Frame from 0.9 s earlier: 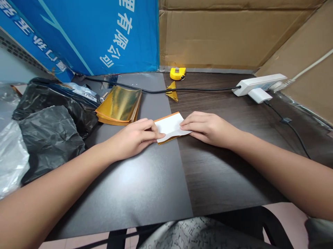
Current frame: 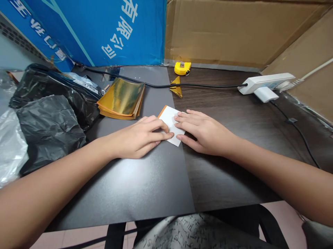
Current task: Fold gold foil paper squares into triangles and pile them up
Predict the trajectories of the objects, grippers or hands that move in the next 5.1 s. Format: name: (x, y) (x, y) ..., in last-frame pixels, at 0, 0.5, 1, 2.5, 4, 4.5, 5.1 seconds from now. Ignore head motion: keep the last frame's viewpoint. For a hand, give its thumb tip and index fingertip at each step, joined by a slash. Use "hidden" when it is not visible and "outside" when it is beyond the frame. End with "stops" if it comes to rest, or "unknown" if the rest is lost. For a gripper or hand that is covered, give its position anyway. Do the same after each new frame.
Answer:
left hand: (160, 139)/(174, 139) (160, 139)/(175, 139) (160, 141)/(173, 139) (161, 142)/(173, 138) (165, 138)/(169, 133) (171, 130)/(179, 126) (169, 145)/(180, 139)
right hand: (179, 136)/(174, 127) (178, 139)/(170, 127) (179, 138)/(171, 127) (179, 137)/(173, 121) (181, 136)/(175, 130) (177, 136)/(175, 134) (183, 137)/(180, 137)

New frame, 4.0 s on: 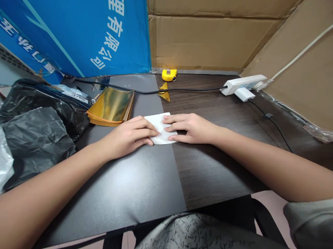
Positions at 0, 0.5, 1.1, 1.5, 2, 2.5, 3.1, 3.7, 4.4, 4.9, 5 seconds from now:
left hand: (154, 141)/(159, 136) (160, 133)/(167, 129) (159, 148)/(169, 141) (159, 150)/(170, 142) (160, 151)/(171, 143) (160, 153)/(171, 143) (160, 154)/(172, 143) (160, 154)/(172, 143) (160, 154)/(172, 144) (156, 147)/(159, 146) (155, 143)/(159, 141)
right hand: (170, 138)/(164, 133) (166, 139)/(165, 137) (171, 139)/(170, 139) (171, 138)/(170, 139) (171, 139)/(170, 139) (171, 140)/(171, 140) (171, 140)/(170, 140) (171, 139)/(171, 139) (171, 140)/(168, 141) stops

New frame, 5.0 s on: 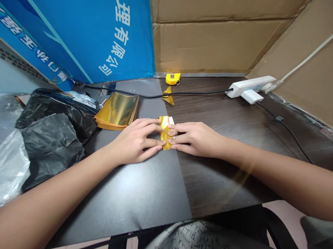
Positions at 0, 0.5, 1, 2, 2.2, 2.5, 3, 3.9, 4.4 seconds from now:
gold foil paper sheet with white back: (167, 132) (166, 132) (166, 133) (167, 134) (166, 133) (169, 136) (166, 142) (166, 150) (168, 150)
left hand: (160, 147)/(164, 145) (158, 130)/(159, 126) (156, 125)/(157, 118) (164, 158)/(167, 158) (166, 168)/(171, 167) (160, 146)/(167, 139) (163, 152)/(166, 142) (158, 145)/(152, 143) (159, 139)/(160, 138)
right hand: (172, 146)/(171, 145) (172, 145)/(171, 145) (172, 145)/(170, 144) (177, 144)/(175, 147) (177, 143)/(174, 147) (181, 142)/(175, 144) (179, 147)/(172, 144) (169, 147)/(170, 147) (171, 149)/(172, 148)

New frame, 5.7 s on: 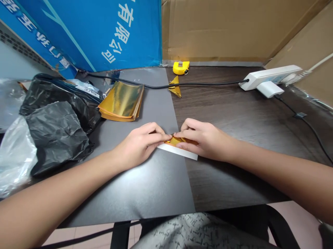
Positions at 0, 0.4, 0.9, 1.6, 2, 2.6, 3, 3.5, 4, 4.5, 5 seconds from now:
left hand: (162, 140)/(172, 139) (163, 140)/(171, 141) (163, 142)/(166, 141) (162, 141)/(164, 143) (160, 139)/(163, 144) (155, 140)/(157, 147) (154, 137)/(164, 142) (160, 146)/(164, 145) (163, 149)/(164, 146) (167, 150)/(165, 147) (156, 140)/(165, 143)
right hand: (177, 144)/(173, 138) (178, 146)/(173, 142) (176, 146)/(167, 139) (181, 143)/(168, 145) (181, 143)/(167, 146) (181, 143)/(165, 145) (180, 144)/(165, 146) (179, 143)/(175, 136) (178, 144)/(174, 136) (179, 143)/(176, 137) (179, 143)/(166, 142)

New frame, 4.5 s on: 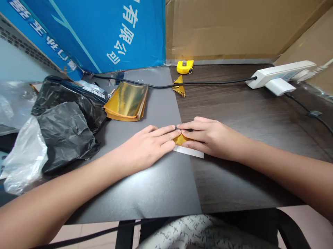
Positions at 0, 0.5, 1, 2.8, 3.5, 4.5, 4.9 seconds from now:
gold foil paper sheet with white back: (182, 144) (180, 145) (180, 144) (184, 156) (180, 150) (175, 149) (175, 149)
left hand: (172, 150)/(169, 147) (161, 139)/(170, 143) (159, 142)/(164, 145) (180, 176)/(176, 176) (175, 153)/(167, 155) (168, 149)/(159, 155) (168, 148)/(159, 153)
right hand: (184, 142)/(180, 136) (184, 142)/(171, 142) (188, 143)/(174, 145) (190, 158)/(190, 157) (176, 161)/(183, 159) (176, 151)/(188, 158) (178, 152)/(188, 158)

